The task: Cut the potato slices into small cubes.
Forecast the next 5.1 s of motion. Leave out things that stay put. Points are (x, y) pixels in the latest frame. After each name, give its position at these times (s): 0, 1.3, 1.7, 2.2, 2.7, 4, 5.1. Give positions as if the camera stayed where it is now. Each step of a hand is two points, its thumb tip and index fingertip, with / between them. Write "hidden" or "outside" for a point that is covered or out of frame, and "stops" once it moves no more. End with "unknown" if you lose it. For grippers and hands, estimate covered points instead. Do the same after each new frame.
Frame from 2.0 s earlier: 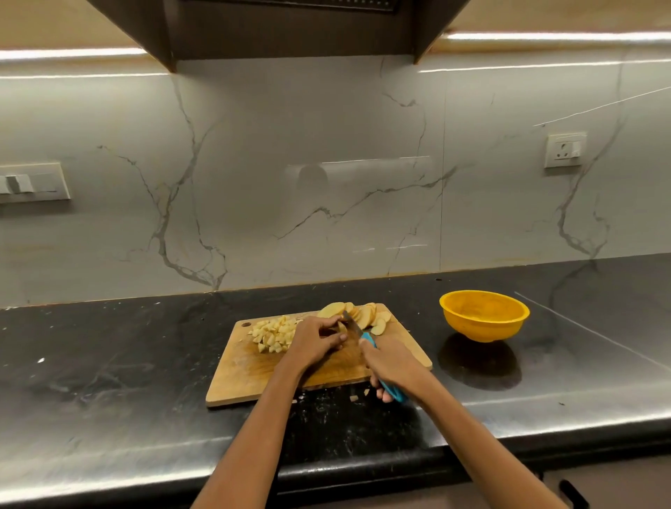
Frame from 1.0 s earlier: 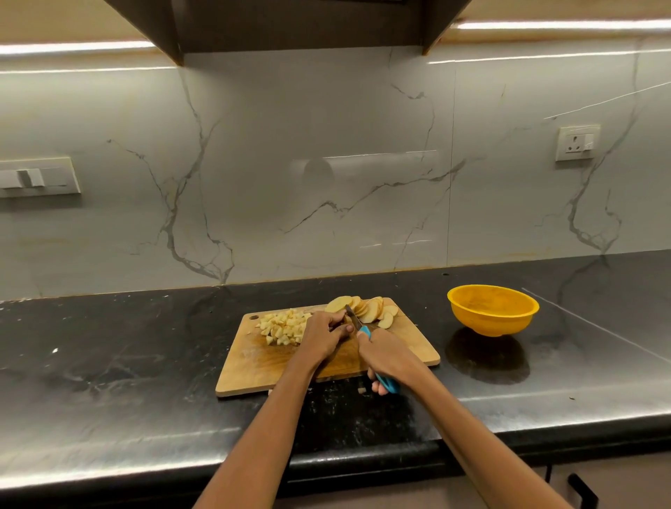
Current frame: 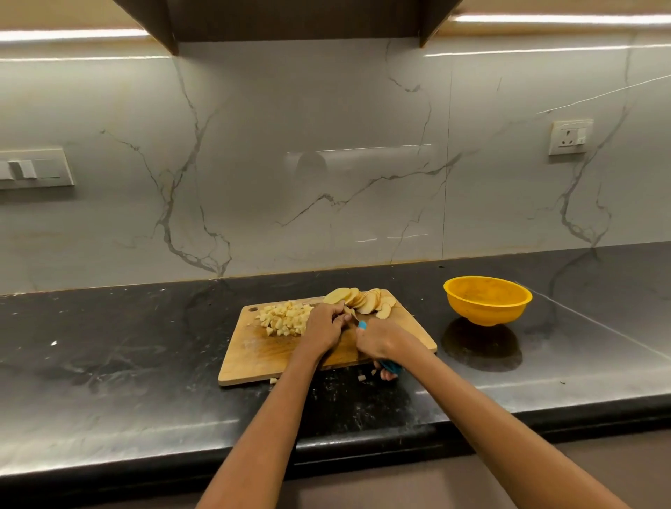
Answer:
knife with blue handle: (363, 326) (373, 327) (377, 343) (379, 349) (368, 342) (361, 343) (361, 352)
small stack of potato slices: (347, 316) (341, 337) (347, 337) stops
left hand: (346, 313)/(350, 324) (345, 344)/(338, 325) (347, 342)/(341, 319) (352, 339)/(343, 323) (351, 340)/(344, 324) (348, 341)/(342, 327) (343, 340)/(338, 327)
right hand: (361, 333)/(371, 352) (370, 328)/(375, 346) (374, 341)/(381, 368) (374, 347)/(385, 374) (366, 352)/(375, 376) (360, 354)/(372, 372) (361, 362)/(369, 365)

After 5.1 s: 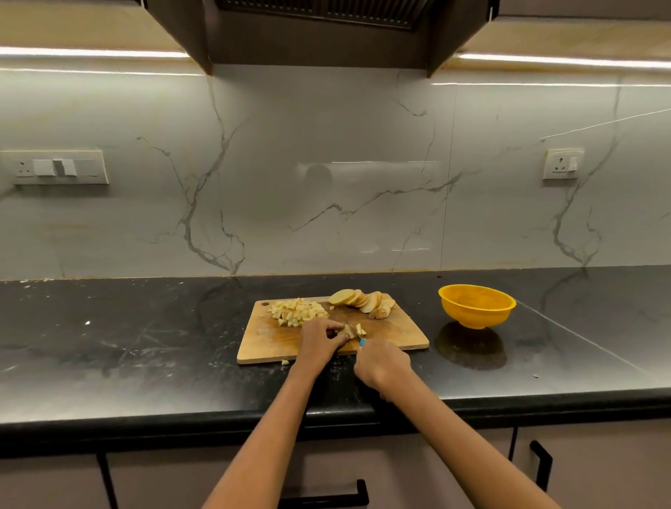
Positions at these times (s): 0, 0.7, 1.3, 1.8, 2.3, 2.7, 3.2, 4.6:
knife with blue handle: (363, 342) (377, 349) (355, 340) (378, 357) (358, 345) (364, 359) (393, 336) (392, 333)
left hand: (347, 333)/(342, 322) (345, 330)/(339, 320) (344, 334)/(341, 325) (339, 331)/(336, 322) (339, 332)/(339, 327) (340, 331)/(339, 327) (332, 336)/(357, 315) (360, 334)/(350, 319)
right hand: (362, 351)/(369, 355) (372, 351)/(383, 361) (356, 352)/(360, 354) (374, 360)/(385, 367) (355, 349)/(363, 358) (363, 368)/(373, 368) (389, 336)/(399, 344) (389, 330)/(395, 336)

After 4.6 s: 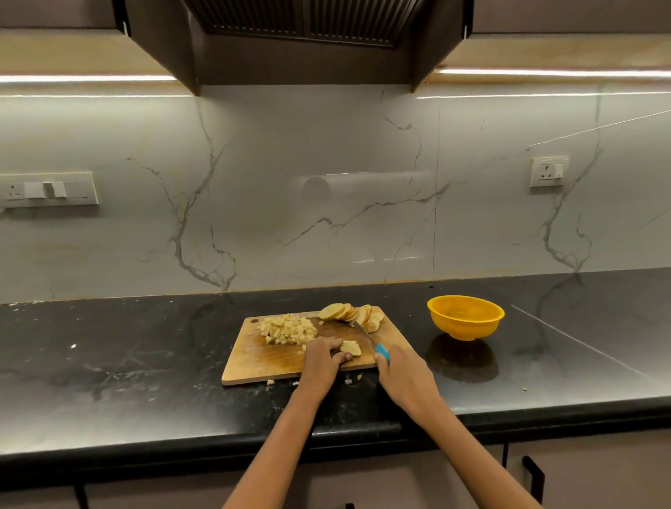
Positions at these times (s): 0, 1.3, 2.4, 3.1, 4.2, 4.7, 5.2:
knife with blue handle: (380, 348) (369, 361) (369, 359) (360, 357) (363, 361) (365, 364) (370, 358)
left hand: (348, 349)/(339, 334) (353, 349)/(348, 337) (348, 350)/(341, 336) (351, 351)/(350, 346) (342, 349)/(342, 342) (337, 344)/(338, 338) (339, 354)/(331, 338)
right hand: (376, 345)/(383, 351) (370, 369)/(374, 371) (366, 367)/(375, 371) (363, 371)/(365, 366) (363, 368)/(369, 369) (365, 369)/(374, 372) (372, 372)/(374, 374)

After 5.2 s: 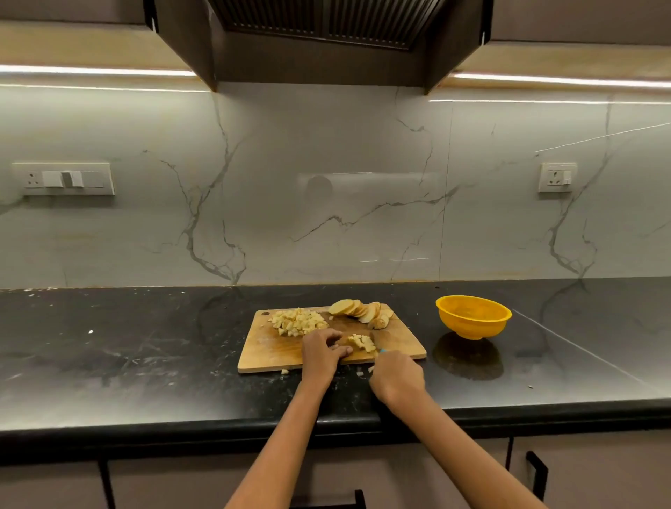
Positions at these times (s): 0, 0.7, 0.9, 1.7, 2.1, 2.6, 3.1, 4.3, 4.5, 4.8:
knife with blue handle: (381, 352) (366, 339) (340, 343) (354, 295) (344, 297) (348, 291) (371, 283) (374, 274) (375, 273) (378, 270)
small stack of potato slices: (362, 342) (339, 337) (327, 336) (318, 333) stops
left hand: (350, 347)/(342, 332) (329, 334)/(316, 317) (315, 336)/(302, 318) (333, 337)/(329, 328) (302, 296)/(302, 292) (302, 293)/(305, 285) (285, 351)/(277, 335) (337, 313)/(341, 292) (331, 306)/(336, 293) (335, 299)/(335, 279)
right hand: (383, 365)/(384, 367) (368, 344)/(368, 349) (340, 353)/(342, 353) (351, 299)/(355, 308) (341, 300)/(343, 309) (345, 293)/(348, 305) (366, 289)/(373, 299) (369, 277)/(375, 277) (369, 277)/(376, 277) (372, 273)/(378, 278)

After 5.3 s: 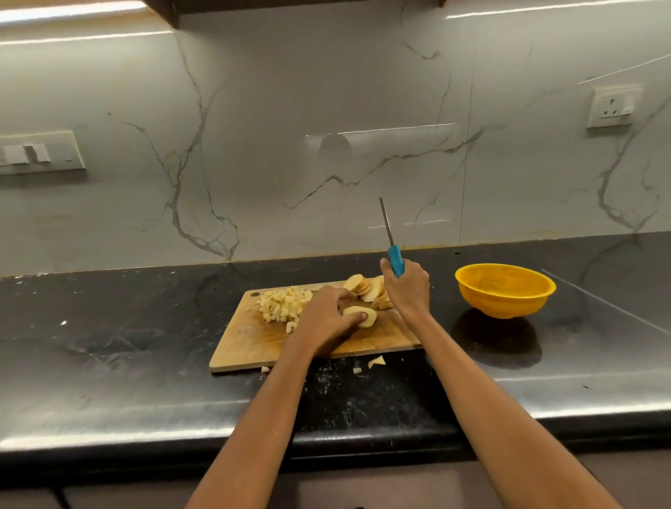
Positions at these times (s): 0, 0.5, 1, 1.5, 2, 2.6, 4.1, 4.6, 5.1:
knife with blue handle: (394, 252) (393, 253) (396, 254) (395, 255) (397, 277) (384, 331) (382, 339) (371, 324) (384, 356)
left hand: (367, 311)/(357, 292) (382, 325)/(382, 307) (378, 322)/(383, 312) (305, 297)/(311, 282) (375, 320)/(355, 299) (362, 331)/(354, 311) (360, 325)/(350, 309) stops
right hand: (384, 257)/(389, 273) (383, 260)/(388, 275) (385, 260)/(390, 275) (385, 261)/(390, 275) (393, 278)/(391, 298) (380, 329)/(389, 356) (376, 342)/(390, 366) (373, 338)/(378, 353) (387, 370)/(398, 369)

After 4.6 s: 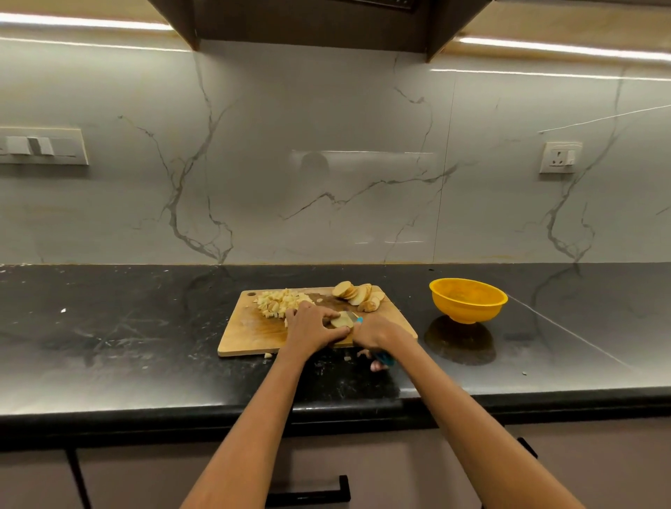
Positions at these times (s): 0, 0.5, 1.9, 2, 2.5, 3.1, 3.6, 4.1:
knife with blue handle: (360, 321) (370, 348) (365, 348) (367, 344) (358, 334) (359, 346) (358, 335) (350, 329)
left hand: (350, 324)/(338, 312) (347, 325)/(337, 310) (345, 325)/(335, 313) (345, 324)/(335, 313) (341, 322)/(333, 313) (343, 322)/(333, 314) (336, 320)/(332, 314) (336, 319)/(333, 316)
right hand: (360, 333)/(364, 346) (372, 359)/(380, 360) (365, 359)/(373, 358) (364, 350)/(376, 356) (353, 341)/(363, 362) (358, 359)/(368, 361) (353, 337)/(361, 356) (353, 340)/(360, 356)

